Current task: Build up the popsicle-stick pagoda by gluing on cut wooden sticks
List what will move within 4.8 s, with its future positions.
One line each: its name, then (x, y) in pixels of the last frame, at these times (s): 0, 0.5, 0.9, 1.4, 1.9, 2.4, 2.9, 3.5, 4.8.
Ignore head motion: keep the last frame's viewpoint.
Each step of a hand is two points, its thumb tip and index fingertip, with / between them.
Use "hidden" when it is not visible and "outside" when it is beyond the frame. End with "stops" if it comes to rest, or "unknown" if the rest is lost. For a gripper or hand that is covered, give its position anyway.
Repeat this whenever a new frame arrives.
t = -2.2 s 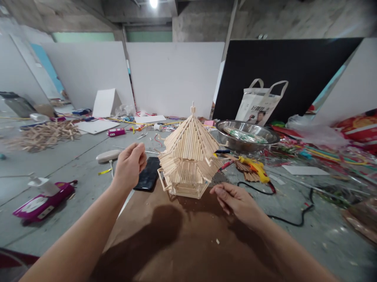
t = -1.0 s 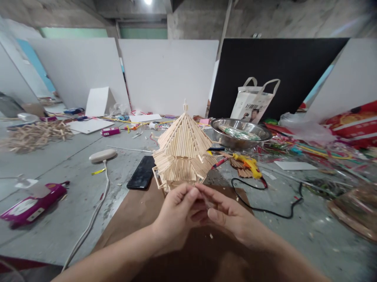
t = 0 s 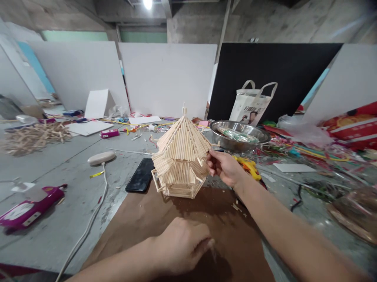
wooden stick pagoda: (181, 157) (181, 157) (181, 157) (181, 157) (181, 157) (181, 157) (181, 157) (181, 160) (192, 155)
left hand: (211, 243)/(205, 249) (224, 260)/(225, 264) (202, 202)/(206, 210) (210, 205)/(210, 196) (210, 202)/(207, 188) (217, 212)/(220, 211) (187, 222)/(196, 221) (158, 191)/(158, 188) (181, 184)/(186, 185)
right hand: (208, 149)/(209, 159) (209, 184)/(199, 192) (225, 192)/(220, 202) (211, 217)/(206, 219) (223, 234)/(203, 197) (222, 231)/(213, 216) unknown

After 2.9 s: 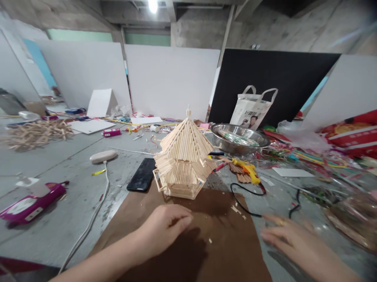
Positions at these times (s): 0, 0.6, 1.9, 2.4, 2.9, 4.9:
wooden stick pagoda: (184, 159) (184, 160) (195, 157) (194, 158) (194, 157) hidden
left hand: (189, 221)/(197, 221) (160, 190)/(159, 187) (183, 184)/(187, 185) (169, 170)/(169, 168) (167, 167)/(170, 168) unknown

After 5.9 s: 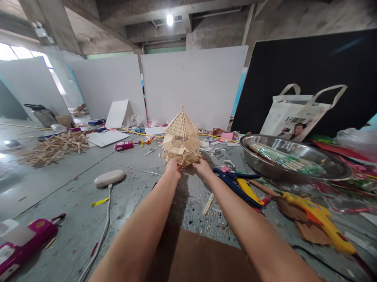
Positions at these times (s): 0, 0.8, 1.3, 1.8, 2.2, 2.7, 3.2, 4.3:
right hand: (193, 164)/(193, 160) (199, 193)/(200, 190) (190, 213)/(185, 210) (190, 217)/(183, 217) (188, 217)/(182, 217) stops

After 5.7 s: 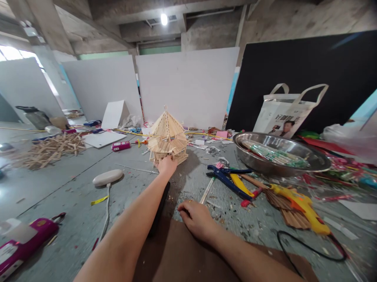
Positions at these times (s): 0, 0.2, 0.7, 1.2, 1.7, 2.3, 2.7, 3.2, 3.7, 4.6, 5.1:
wooden stick pagoda: (167, 141) (167, 141) (161, 141) (162, 142) (175, 146) (177, 149) (180, 152) stops
yellow utility knife: (239, 184) (239, 184) (239, 184) (239, 184) (239, 184) (239, 184) (239, 184) (239, 184) (237, 182) (299, 228) (272, 246)
left hand: (175, 159)/(174, 160) (176, 157)/(174, 160) (158, 158)/(155, 161) (162, 158)/(159, 161) (164, 163)/(163, 166) unknown
right hand: (183, 212)/(177, 211) (183, 212)/(178, 212) (183, 212)/(177, 211) (183, 212)/(177, 211) (183, 212)/(177, 211) (182, 213)/(177, 212) (192, 200)/(187, 200) (249, 194)/(245, 193) (236, 187)/(238, 183) (302, 226)/(298, 227) (268, 258)/(263, 254)

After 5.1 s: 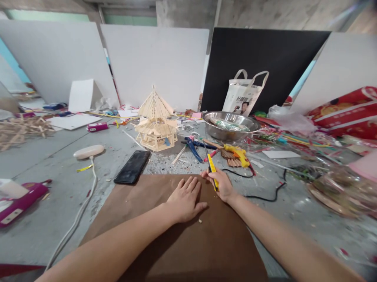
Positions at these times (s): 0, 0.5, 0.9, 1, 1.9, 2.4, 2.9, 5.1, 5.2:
yellow utility knife: (212, 168) (220, 166) (222, 167) (223, 166) (253, 200) (253, 202) (256, 203) hidden (257, 155)
left hand: (208, 205)/(202, 182) (205, 206)/(201, 185) (219, 193)/(215, 186) (223, 198)/(219, 184) (227, 200)/(220, 184) (226, 200)/(220, 184) (225, 200)/(220, 185) stops
right hand: (210, 174)/(208, 174) (219, 170)/(217, 169) (220, 170)/(218, 169) (222, 169)/(219, 168) (236, 188)/(226, 177) (238, 188)/(228, 181) (239, 185)/(227, 175) (245, 171)/(230, 169) (245, 166)/(232, 168)

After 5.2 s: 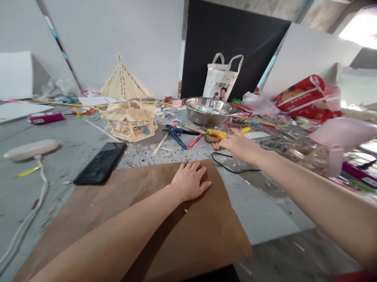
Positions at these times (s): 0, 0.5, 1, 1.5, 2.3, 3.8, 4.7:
yellow utility knife: (240, 133) (205, 134) (211, 131) (221, 129) (205, 132) (207, 136) (205, 137)
left hand: (211, 183)/(206, 171) (212, 182)/(207, 171) (212, 181)/(207, 171) (201, 161)/(200, 164) (206, 160)/(199, 164) (213, 182)/(210, 170) (213, 182)/(210, 170)
right hand: (229, 146)/(217, 149) (205, 150)/(201, 154) (209, 139)/(199, 137) (214, 146)/(209, 151) (208, 145)/(209, 156) (203, 146)/(208, 155) (203, 147)/(208, 154)

